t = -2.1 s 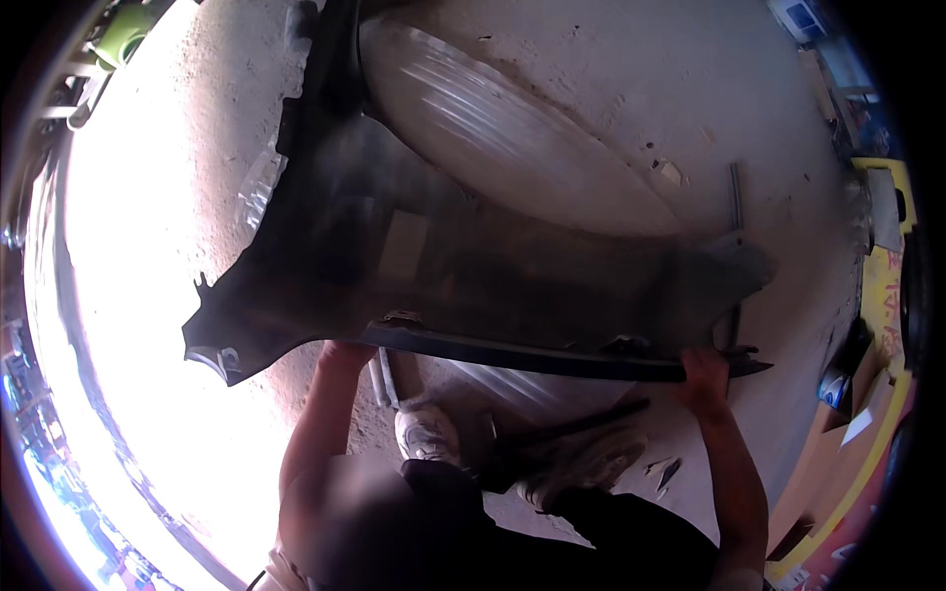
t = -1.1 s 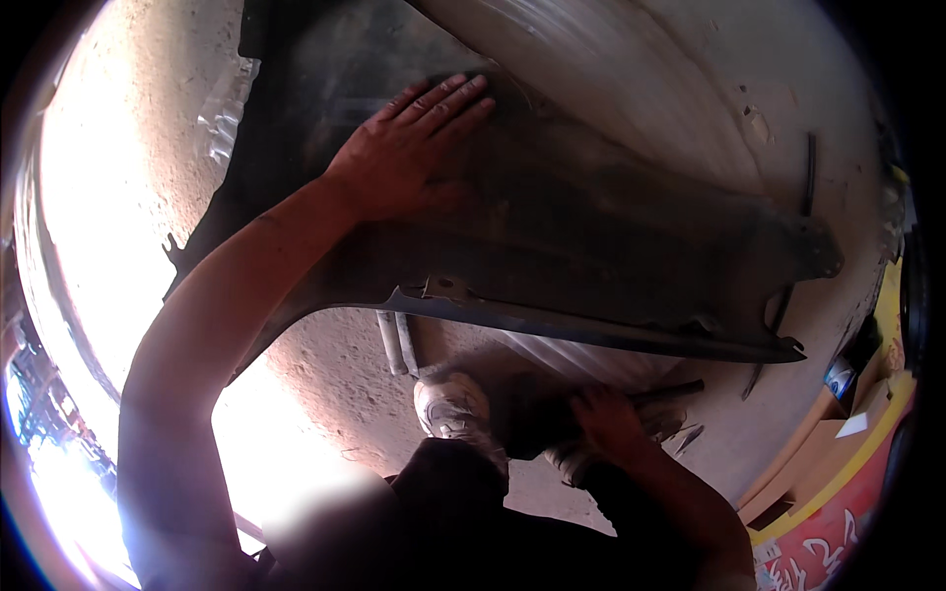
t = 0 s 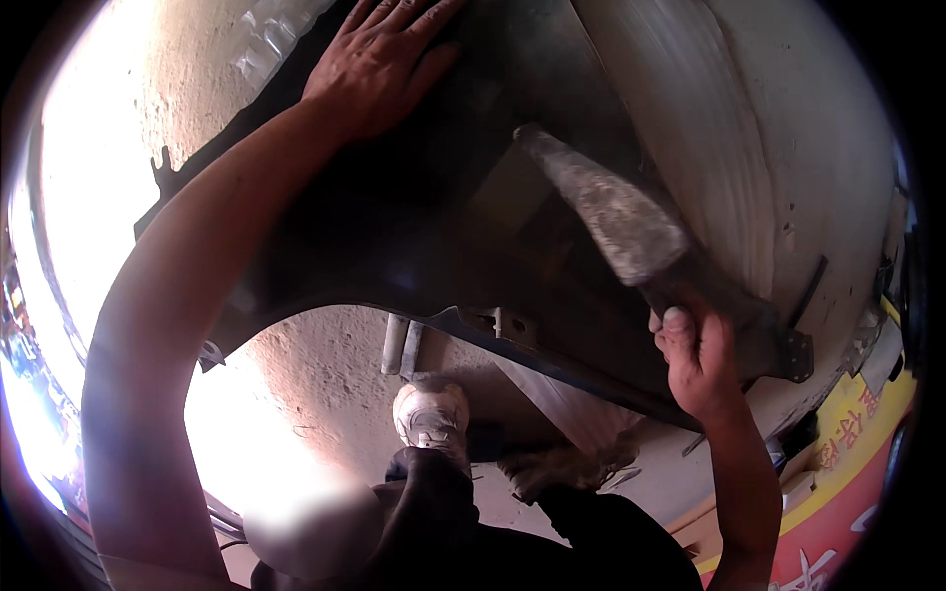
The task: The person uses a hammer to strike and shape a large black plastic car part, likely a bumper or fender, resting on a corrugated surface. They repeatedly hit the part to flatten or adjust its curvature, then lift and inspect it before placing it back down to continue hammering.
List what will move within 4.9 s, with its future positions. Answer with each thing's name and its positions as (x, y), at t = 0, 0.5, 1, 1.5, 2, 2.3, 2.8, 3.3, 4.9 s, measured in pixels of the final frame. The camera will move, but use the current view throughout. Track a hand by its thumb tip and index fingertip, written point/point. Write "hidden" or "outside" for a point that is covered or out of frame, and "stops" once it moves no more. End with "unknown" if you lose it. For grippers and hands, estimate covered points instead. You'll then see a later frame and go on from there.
black car fender panel: (495, 229) (479, 257) (515, 254) (466, 249) (560, 229) (549, 246) (564, 249) (560, 244) (647, 309)
metal body hammer: (650, 273) (554, 237) (535, 229) (566, 259) (606, 296) (668, 289) (665, 238) (709, 212) (720, 348)
left hand: (449, 58)/outside (449, 51)/outside (447, 44)/outside (445, 40)/outside (438, 45)/outside (447, 54)/outside (534, 113)/(571, 54) (523, 107)/(562, 52) (631, 405)/(624, 344)
right hand: (658, 310)/(654, 321) (601, 275)/(643, 299) (589, 250)/(631, 267) (600, 276)/(645, 288) (638, 317)/(664, 321) (673, 313)/(686, 321) (673, 272)/(690, 300) (702, 288)/(706, 317) (728, 378)/(723, 390)

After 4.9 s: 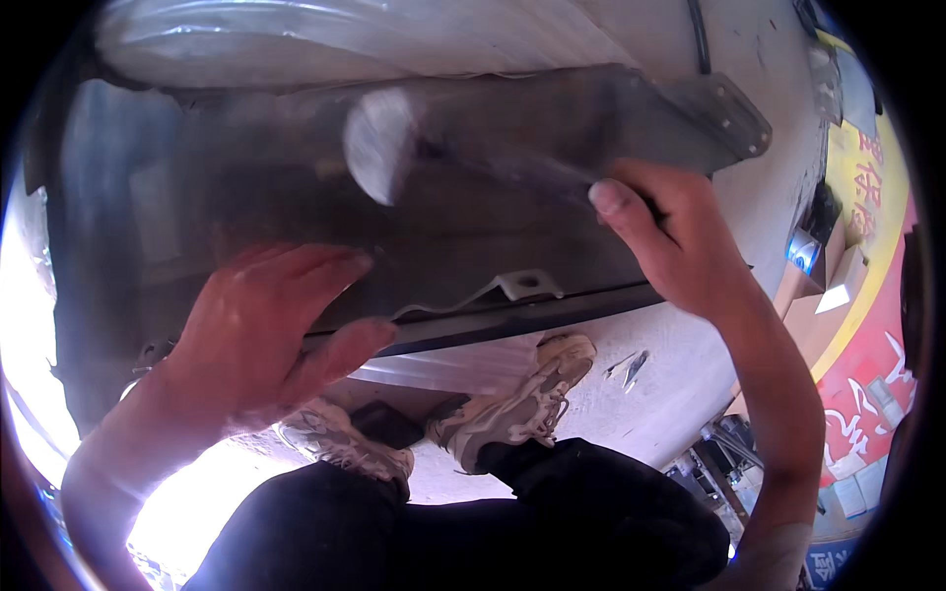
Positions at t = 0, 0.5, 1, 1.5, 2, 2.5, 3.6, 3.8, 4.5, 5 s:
black car fender panel: (318, 207) (413, 173) (431, 162) (448, 157) (442, 170) (441, 163) (441, 155) (444, 161) (463, 150) (461, 153)
metal body hammer: (480, 163) outside (371, 245) (334, 232) (287, 285) (302, 258) (318, 273) (337, 241) (358, 185) (383, 217)
right hand: (587, 195)/(616, 216) (583, 300)/(619, 246) (598, 273)/(644, 229) (601, 281)/(636, 231) (591, 281)/(618, 236) (592, 280)/(618, 236) (583, 279)/(618, 239) (579, 280)/(617, 242) (575, 278)/(624, 237) (581, 270)/(638, 231)

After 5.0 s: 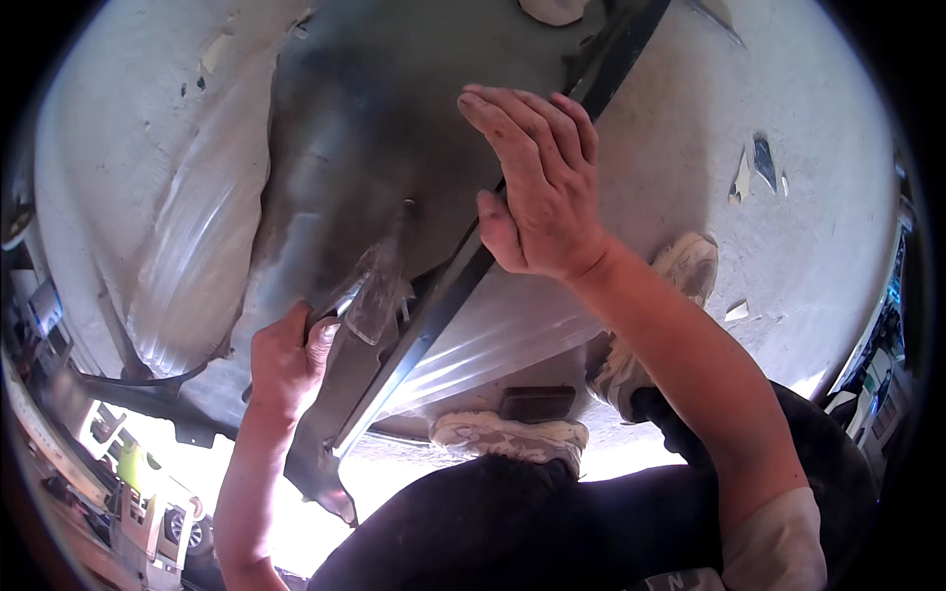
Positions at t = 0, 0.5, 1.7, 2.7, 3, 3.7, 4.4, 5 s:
black car fender panel: (362, 199) (362, 184) (362, 203) (355, 209) (353, 211) (352, 207) (348, 215) (348, 217)
metal body hammer: (352, 298) (293, 326) (322, 261) (354, 293) (357, 301) (335, 312) (335, 337) (325, 316)
left hand: (335, 320)/(313, 330) (305, 332)/(309, 313) (335, 284)/(329, 306) (335, 325)/(324, 337) (345, 324)/(325, 338) (326, 339)/(328, 328) (336, 348)/(327, 354) (331, 331)/(329, 334)
right hand: (487, 190)/(464, 103) (492, 189)/(475, 89) (488, 190)/(471, 83) unknown

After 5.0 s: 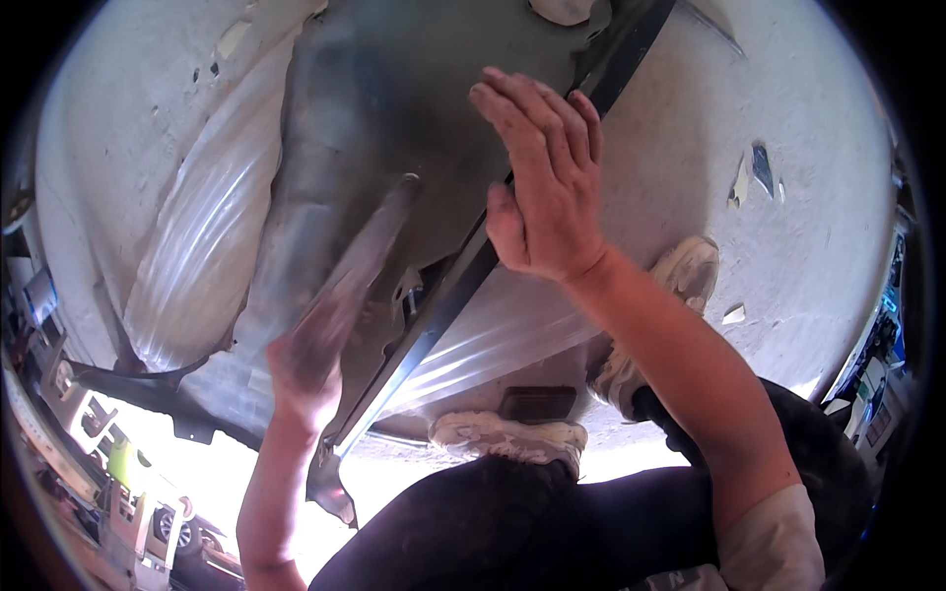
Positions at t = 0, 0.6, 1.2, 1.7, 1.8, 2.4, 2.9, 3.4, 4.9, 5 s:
black car fender panel: (367, 199) (362, 202) (356, 202) (347, 211) (343, 219) (345, 231) (355, 225) (346, 224) (265, 346) (265, 346)
metal body hammer: (333, 303) (339, 320) (335, 336) (320, 363) (338, 353) (342, 356) (303, 340) (350, 303) outside hidden
left hand: (340, 317)/(334, 323) (338, 342)/(342, 321) (336, 365)/(341, 338) (322, 382)/(317, 381) (327, 374)/(316, 382) (335, 379)/(324, 380) (301, 374)/(313, 346) (333, 338)/(331, 335) (452, 286)/(372, 239) (497, 301)/(404, 225)
right hand: (502, 187)/(484, 98) (499, 186)/(481, 97) (502, 183)/(485, 102) (507, 175)/(486, 94) (507, 180)/(486, 99) (505, 183)/(492, 104) (504, 176)/(489, 98) (504, 179)/(489, 101) outside/(327, 20) unknown

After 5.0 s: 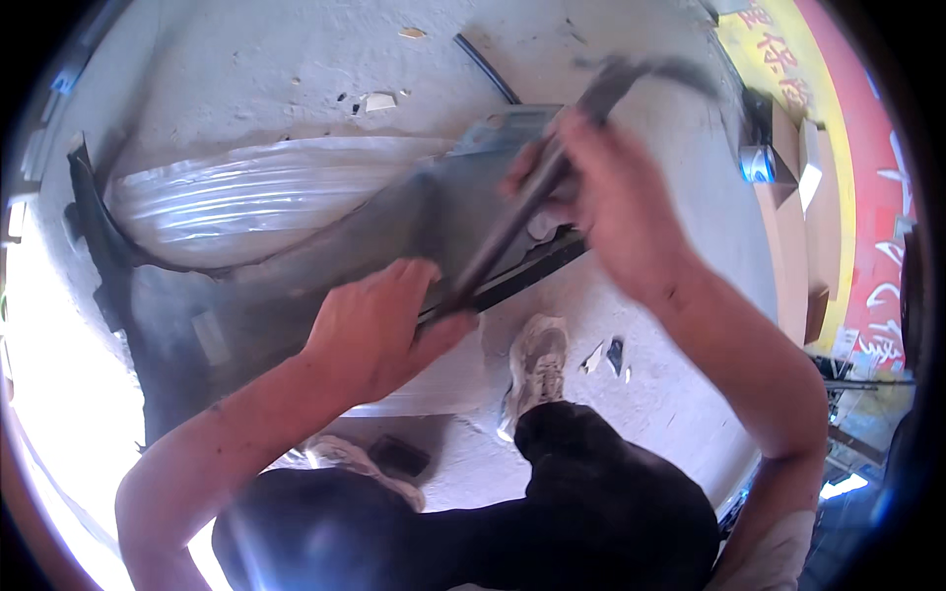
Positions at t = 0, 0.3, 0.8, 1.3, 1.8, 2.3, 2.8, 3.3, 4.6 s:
black car fender panel: (310, 295) (343, 284) (317, 317) (312, 322) (329, 318) (325, 317) (325, 314) (320, 319) hidden
metal body hammer: (550, 170) (632, 74) (484, 91) (500, 176) (499, 201) (503, 197) (486, 178) (481, 169) (498, 183)
left hand: (458, 333)/(426, 286) (442, 341)/(458, 283) (410, 375)/(419, 338) (406, 284)/(378, 230) (412, 280)/(391, 207) (411, 280)/(396, 210) (405, 284)/(393, 214) (401, 288)/(395, 219) unknown
right hand: (566, 116)/(535, 143) (617, 42)/(597, 61) (496, 110)/(486, 116) (556, 203)/(563, 200) (537, 217)/(547, 208) (539, 210)/(548, 198) (536, 198)/(547, 194) stops

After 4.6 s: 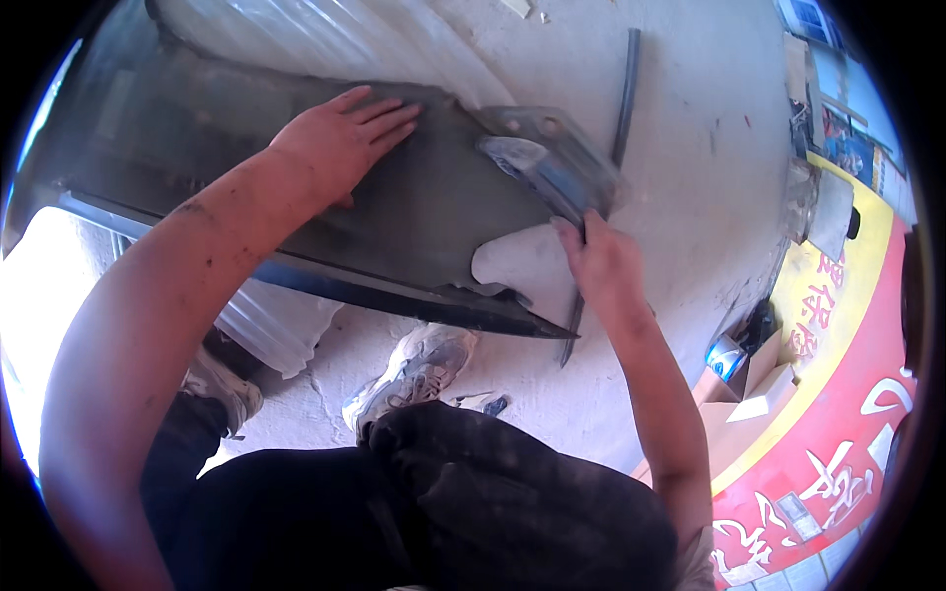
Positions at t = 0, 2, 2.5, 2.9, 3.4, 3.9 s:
metal body hammer: (544, 185) (518, 185) (550, 185) (521, 161) (526, 181) (479, 124)
right hand: (561, 224)/(583, 235) (532, 215)/(559, 219) (552, 205)/(561, 205) (537, 205)/(561, 219) (498, 190)/(533, 205) (495, 169)/(535, 190)

